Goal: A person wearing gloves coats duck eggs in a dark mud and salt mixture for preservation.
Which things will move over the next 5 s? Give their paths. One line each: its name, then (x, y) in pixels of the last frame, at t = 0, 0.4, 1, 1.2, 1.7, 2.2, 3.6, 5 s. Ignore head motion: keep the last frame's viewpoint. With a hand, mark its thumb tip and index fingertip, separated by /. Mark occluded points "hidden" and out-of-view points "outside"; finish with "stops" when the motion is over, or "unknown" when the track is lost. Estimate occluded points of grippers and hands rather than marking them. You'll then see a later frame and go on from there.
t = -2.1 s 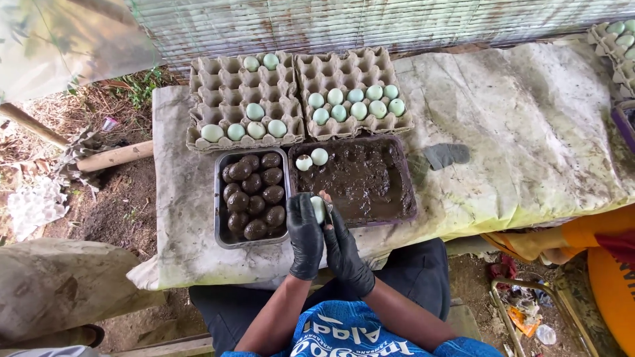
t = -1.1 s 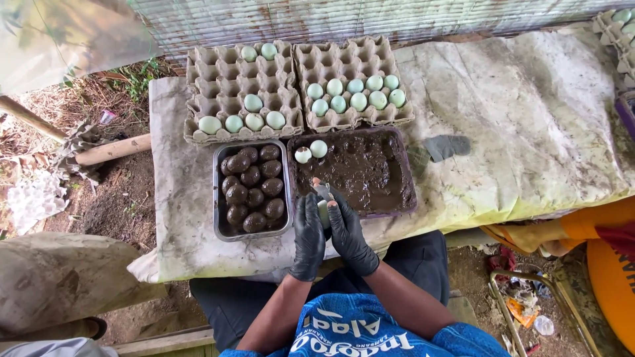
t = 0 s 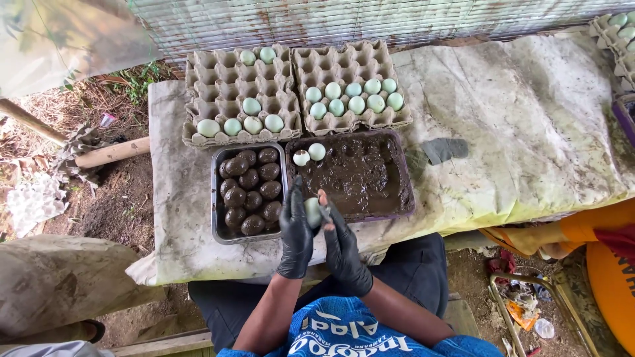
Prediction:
pale green duck egg: (313, 211) (315, 212) (307, 202) (325, 223) (317, 214) (309, 205) hidden (319, 210)
small gray sandpaper piece: (324, 211) (322, 207) (311, 220) (330, 195) (328, 204) (315, 214) (318, 203) (324, 215)
left hand: (293, 189)/(292, 179) (298, 190)/(306, 181) (297, 188)/(304, 192) (323, 198)/(325, 203) (325, 195)/(325, 199) (299, 193)/(304, 198) (319, 203)/(328, 204) (310, 202)/(323, 208)
right hand: (329, 221)/(320, 195) (326, 214)/(318, 192) (314, 229)/(309, 204) (331, 206)/(324, 183) (330, 212)/(323, 189) (320, 229)/(313, 203) (320, 213)/(313, 192) (326, 227)/(321, 199)

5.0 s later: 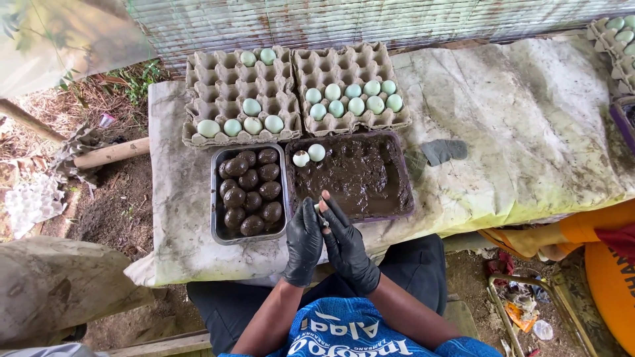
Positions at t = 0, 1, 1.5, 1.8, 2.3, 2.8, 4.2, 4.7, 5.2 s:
pale green duck egg: (316, 211) (322, 223) (315, 218) (311, 215) (315, 217) (320, 218) (299, 210) (312, 218) (311, 218)
small gray sandpaper piece: (321, 215) (319, 202) (309, 221) (316, 217) (309, 219) (324, 206) (318, 220) (321, 214) (314, 221)
left hand: (308, 203)/(320, 209) (311, 205)/(321, 213) (304, 204)/(317, 215) (295, 204)/(317, 213) (300, 206)/(315, 215) (309, 202)/(312, 208) (281, 198)/(298, 200) (305, 201)/(308, 204) (304, 201)/(311, 205)
right hand: (324, 227)/(318, 200) (324, 210)/(309, 197) (306, 232)/(298, 211) (320, 229)/(314, 204) (311, 229)/(299, 208) (324, 210)/(318, 189) (314, 229)/(309, 206) (321, 221)/(312, 202) (316, 230)/(312, 212)

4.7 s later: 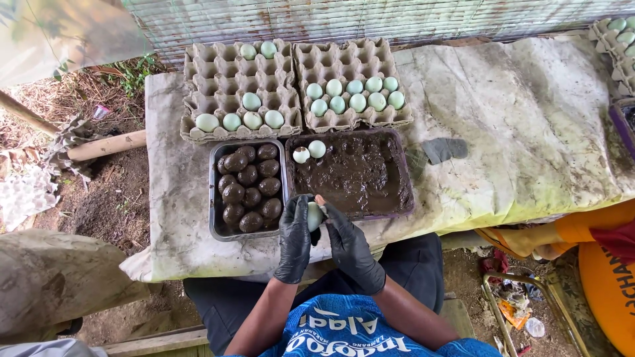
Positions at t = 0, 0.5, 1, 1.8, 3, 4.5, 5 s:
pale green duck egg: (313, 215) (312, 215) (319, 204) hidden (301, 200) (300, 202) (307, 213)
small gray sandpaper piece: (322, 211) (315, 219) (336, 180) (312, 213) (304, 221) (300, 229) (316, 216)
left hand: (306, 197)/(310, 201) (305, 198)/(312, 202) (315, 183)/(307, 187) (304, 205)/(309, 196) (287, 190)/(294, 196) (286, 194)/(293, 194) (295, 196)/(301, 199)
right hand: (322, 219)/(314, 199) (318, 228)/(314, 210) (346, 191)/(345, 173) (320, 226)/(308, 199) (309, 232)/(301, 207) (305, 241)/(295, 217) (318, 227)/(314, 201)

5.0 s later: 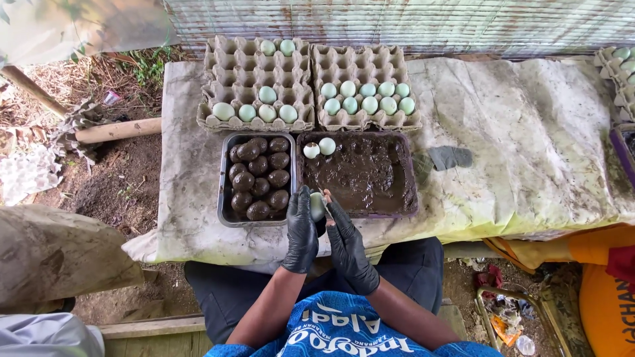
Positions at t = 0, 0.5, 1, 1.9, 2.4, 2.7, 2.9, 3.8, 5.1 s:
pale green duck egg: (316, 206) (324, 211) (331, 216) (332, 216) (332, 216) (320, 206) (321, 206) (324, 208) (317, 205)
small gray sandpaper piece: (326, 207) (327, 208) (337, 197) (335, 199) (335, 196) (333, 203) (339, 198) (344, 198) (322, 219)
left hand: (305, 189)/(310, 192) (318, 198)/(324, 201) (320, 199)/(324, 201) (339, 206)/(333, 205) (326, 194)/(329, 198) (329, 195)/(328, 196) (335, 200)/(335, 205) (315, 189)/(320, 194) (306, 199)/(313, 198)
right hand: (328, 218)/(326, 193) (327, 218)/(323, 193) (336, 207)/(328, 186) (339, 208)/(328, 187) (337, 197)/(327, 186) (334, 212)/(332, 190) (343, 204)/(337, 188) (349, 192)/(340, 183) (325, 232)/(322, 206)

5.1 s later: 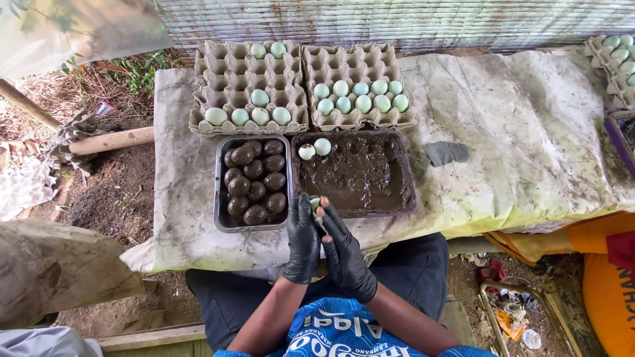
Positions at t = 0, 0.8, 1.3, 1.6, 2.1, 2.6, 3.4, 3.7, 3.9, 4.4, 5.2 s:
pale green duck egg: (315, 206) (339, 221) (331, 219) (327, 218) (321, 217) hidden hidden (324, 219) hidden hidden hidden
small gray sandpaper piece: (319, 220) (343, 193) (329, 209) (331, 203) (333, 204) (331, 201) (323, 211) (326, 200) (329, 210) (321, 213) (324, 207)
left hand: (303, 200)/(310, 200) (351, 215)/(347, 210) (315, 202)/(321, 205) (324, 209)/(325, 213) (319, 202)/(319, 204) (325, 200)/(327, 204) (310, 200)/(318, 202) (334, 224)/(312, 205) (312, 199)/(315, 202) (308, 203)/(318, 208) (316, 209)/(319, 214)
right hand: (323, 233)/(318, 207) (346, 194)/(333, 180) (330, 222)/(325, 195) (335, 218)/(326, 193) (335, 213)/(327, 191) (335, 212)/(327, 193) (328, 221)/(324, 198) (334, 212)/(324, 191) (333, 222)/(328, 198) (323, 225)/(317, 201) (332, 218)/(319, 198)

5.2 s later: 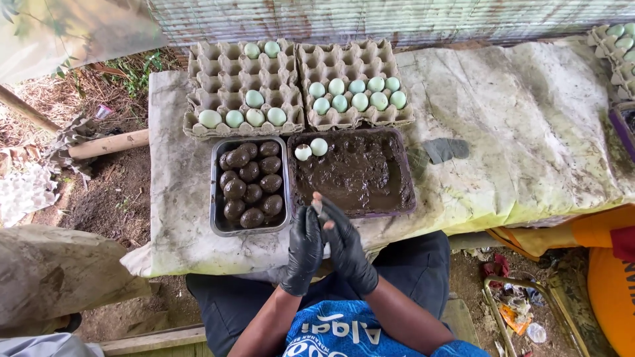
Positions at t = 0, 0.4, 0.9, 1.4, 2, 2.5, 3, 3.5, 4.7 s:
pale green duck egg: hidden hidden (319, 220) (305, 213) (321, 224) (314, 220) (320, 225) hidden (320, 218)
small gray sandpaper piece: (319, 209) (318, 211) (326, 207) (316, 220) (323, 210) (326, 203) (297, 205) (246, 209) (323, 203)
left hand: (313, 210)/(316, 215) (304, 205)/(290, 184) (302, 194)/(299, 179) (294, 200)/(301, 191) (307, 202)/(313, 206) (301, 203)/(310, 208) (313, 206)/(320, 214) (313, 221)/(304, 204) (308, 205)/(317, 209)
right hand: (327, 221)/(314, 200) (322, 222)/(313, 199) (331, 218)/(322, 194) (323, 236)/(316, 211) (325, 225)/(318, 200) (335, 214)/(325, 197) unknown

